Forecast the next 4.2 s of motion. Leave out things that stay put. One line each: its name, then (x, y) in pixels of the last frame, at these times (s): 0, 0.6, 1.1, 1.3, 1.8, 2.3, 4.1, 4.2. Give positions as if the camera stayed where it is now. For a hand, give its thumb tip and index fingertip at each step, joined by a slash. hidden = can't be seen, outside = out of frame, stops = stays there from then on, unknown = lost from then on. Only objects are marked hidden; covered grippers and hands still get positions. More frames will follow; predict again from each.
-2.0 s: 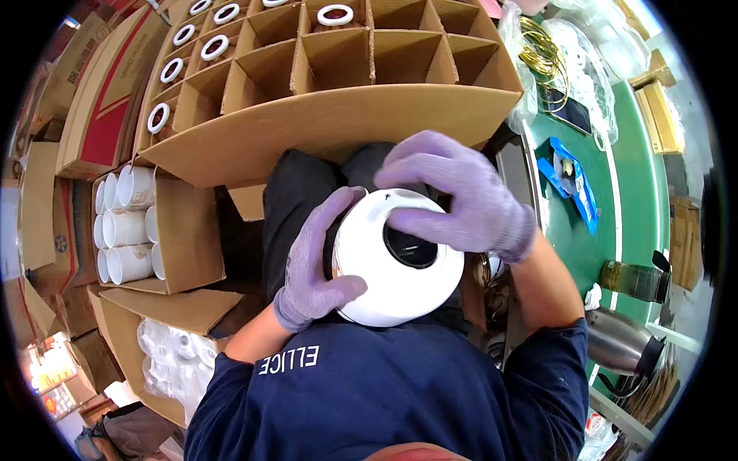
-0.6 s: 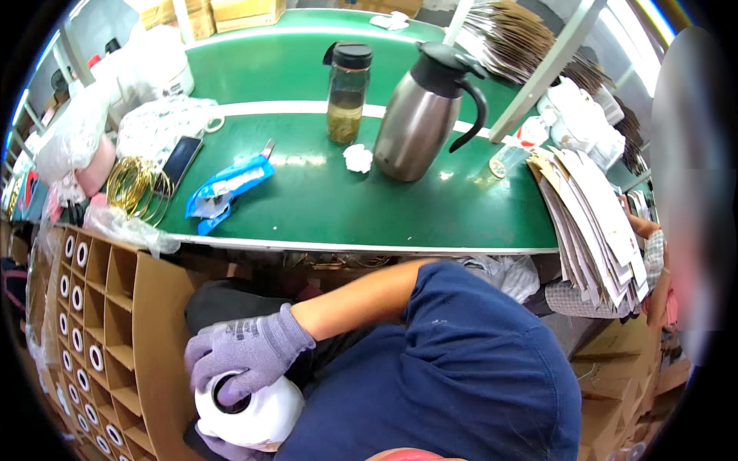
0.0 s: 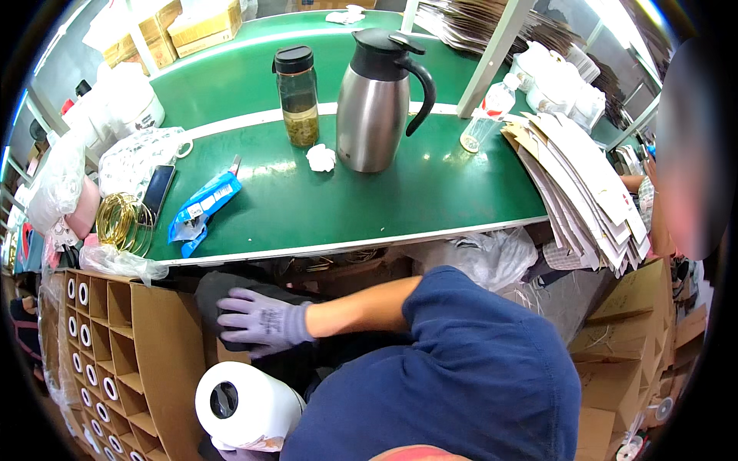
white thermos jug with gold trim: (248, 406) (251, 416) (252, 413) (251, 436) (238, 399) (291, 426) (258, 427) (258, 427)
left hand: (226, 423)/(217, 417) (238, 444)/(229, 440) (237, 444)/(227, 434) outside/(239, 453) (256, 450)/(247, 452) (285, 460)/outside outside outside
right hand: (250, 354)/(229, 337) (326, 255)/(320, 226) (461, 113)/(481, 111) (429, 114)/(446, 111) (457, 133)/(461, 126) (276, 437)/(259, 444) (149, 388)/(146, 381) (150, 397)/(146, 389)

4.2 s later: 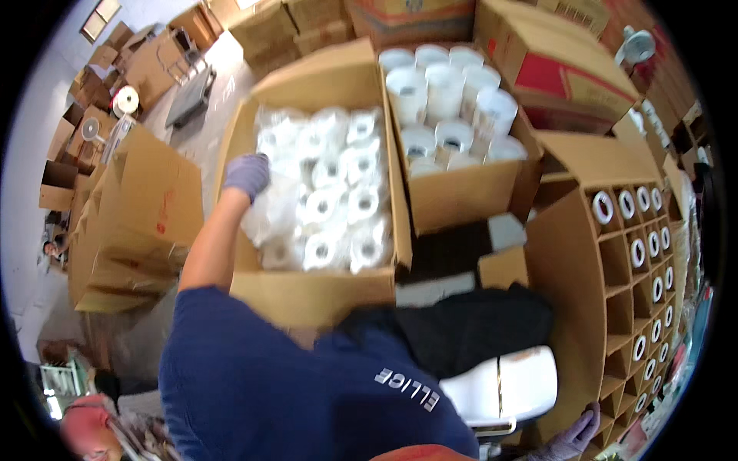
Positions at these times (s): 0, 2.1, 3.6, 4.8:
clear plastic bag: (272, 207) (632, 343) (547, 353) (524, 360)
left hand: (267, 173)/(263, 173) (615, 265)/(625, 250) (489, 355)/(509, 344) (458, 365)/(482, 374)
right hand: (594, 409)/(597, 404) (619, 412)/(628, 397) (499, 420)/(502, 418) (470, 416)/(475, 419)

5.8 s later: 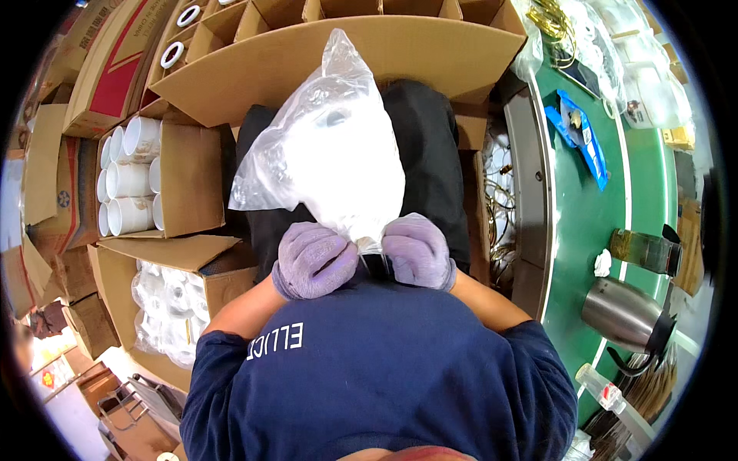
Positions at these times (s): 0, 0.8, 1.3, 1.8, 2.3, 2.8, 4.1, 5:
white thermos jug with gold trim: (355, 179) (361, 161) (324, 190) (353, 156) (342, 159) (327, 165) (339, 149) (316, 153)
clear plastic bag: (325, 144) (360, 153) (315, 192) (341, 164) (335, 166) (317, 175) (332, 160) (302, 153)
white lid with gold lever: hidden hidden hidden hidden hidden hidden (518, 124) (285, 112)
left hand: (352, 253)/(357, 250) (333, 151)/(317, 144) (293, 201)/(275, 171) (317, 175)/(305, 150) (315, 181)/(303, 158) (304, 183)/(288, 163) (319, 183)/(304, 155) (341, 196)/(329, 169)
right hand: (386, 247)/(383, 240) (488, 156)/(491, 158) (494, 150)/(496, 154) (510, 184)/(514, 174) (482, 154)/(480, 154) (438, 128)/(453, 132) (496, 155)/(513, 125) (383, 142)/(320, 109)

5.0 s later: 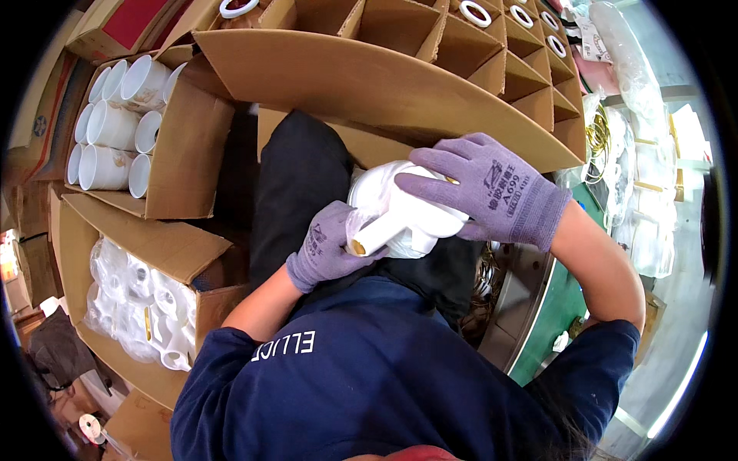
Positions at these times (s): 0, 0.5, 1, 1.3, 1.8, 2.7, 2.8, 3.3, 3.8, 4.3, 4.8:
white thermos jug with gold trim: (394, 217) (396, 229) (381, 226) (438, 254) (645, 308) (618, 321) stops
clear plastic bag: (390, 219) (388, 229) (362, 223) (413, 283) (638, 305) (612, 317) stops
white lid with gold lever: (429, 198) (439, 208) (425, 208) (512, 210) (662, 324) (642, 334) stops
left hand: (384, 251)/(380, 221) (377, 251)/(376, 226) (376, 257)/(374, 227) (453, 339)/(469, 296) (389, 178)/(396, 166) (327, 201)/(341, 189) (315, 210)/(328, 198) (348, 215)/(362, 204) (214, 225)/(217, 214) (141, 313)/(125, 315) (161, 336)/(156, 336)
right hand: (455, 224)/(413, 171) (448, 277)/(441, 199) (429, 277)/(450, 243) (467, 271)/(475, 233) (643, 289)/(645, 300) (458, 264)/(464, 264) (454, 275)/(458, 275) (451, 284)/(455, 277) (459, 268)/(472, 259) (508, 189)/(508, 179) (493, 159)/(494, 141)

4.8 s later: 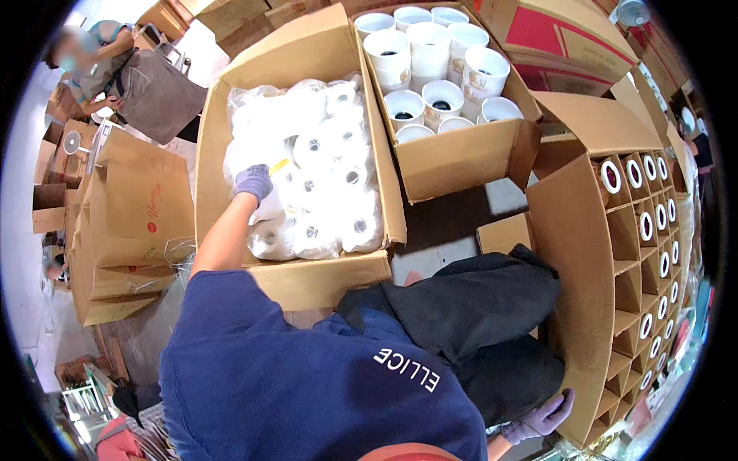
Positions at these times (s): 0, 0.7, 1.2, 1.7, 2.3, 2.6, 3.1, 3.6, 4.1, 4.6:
white jug upper shell with handle: (263, 184) (503, 397) (504, 398) (504, 398) (504, 398) (504, 398) (478, 406) (518, 443) (498, 388) (481, 396)
silvered glass thermos liner: (645, 326) (645, 326) (642, 330) (613, 411) (565, 421) (553, 395) (492, 440) (515, 426) (523, 406) (523, 386)
left hand: (271, 178)/(266, 171) (522, 372)/(553, 357) (537, 334)/(557, 322) (596, 424)/(649, 368) (552, 428)/(604, 412) (513, 414)/(597, 353) (461, 411)/(535, 361) outside/(581, 429) (479, 369)/(498, 350) (428, 106)/(417, 89)
right hand: (562, 401)/(571, 394) (503, 404)/(503, 405) (643, 322)/(649, 321) unknown

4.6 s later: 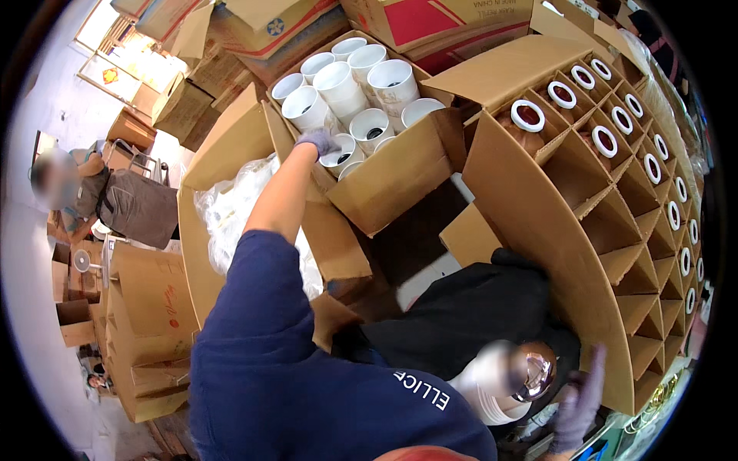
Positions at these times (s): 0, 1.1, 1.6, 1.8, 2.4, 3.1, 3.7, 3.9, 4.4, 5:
white printed jug base shell: (338, 153) (630, 338) (574, 372) (537, 373) (504, 380) (575, 334) stops
thin gold trim ring: hidden hidden hidden hidden hidden hidden hidden (551, 398) (538, 411) (489, 400)
left hand: (351, 142)/(339, 131) (602, 373)/(664, 263) (554, 387)/(621, 306) (524, 391)/(587, 312) (471, 401)/(548, 339) (549, 348)/(593, 299) (529, 411)/(597, 338) (467, 417)/(543, 369) (517, 398)/(571, 374) (451, 391)/(484, 381)

